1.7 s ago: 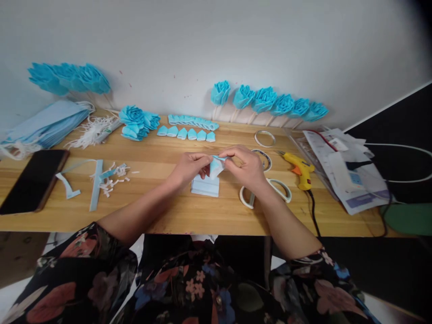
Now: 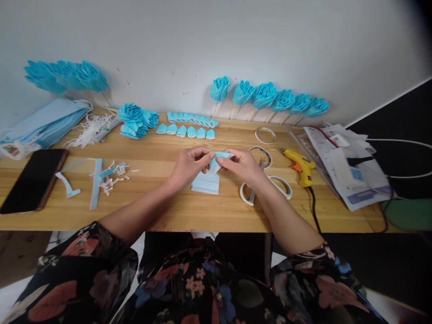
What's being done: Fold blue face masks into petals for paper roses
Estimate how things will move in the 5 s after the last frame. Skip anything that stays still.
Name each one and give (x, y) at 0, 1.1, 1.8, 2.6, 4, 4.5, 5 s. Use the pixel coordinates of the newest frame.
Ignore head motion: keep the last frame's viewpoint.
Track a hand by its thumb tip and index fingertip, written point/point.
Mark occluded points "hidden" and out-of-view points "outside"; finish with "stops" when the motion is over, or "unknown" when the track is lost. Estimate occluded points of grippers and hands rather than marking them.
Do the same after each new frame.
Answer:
folded blue mask piece: (217, 163) (213, 150) (215, 149) (218, 151) (223, 148) (225, 147) (227, 147)
right hand: (216, 159)/(220, 164) (219, 165)/(209, 154) (220, 154)/(222, 154) (218, 156)/(216, 141) (226, 148)/(223, 136) (225, 148)/(225, 137) (228, 145)/(228, 135)

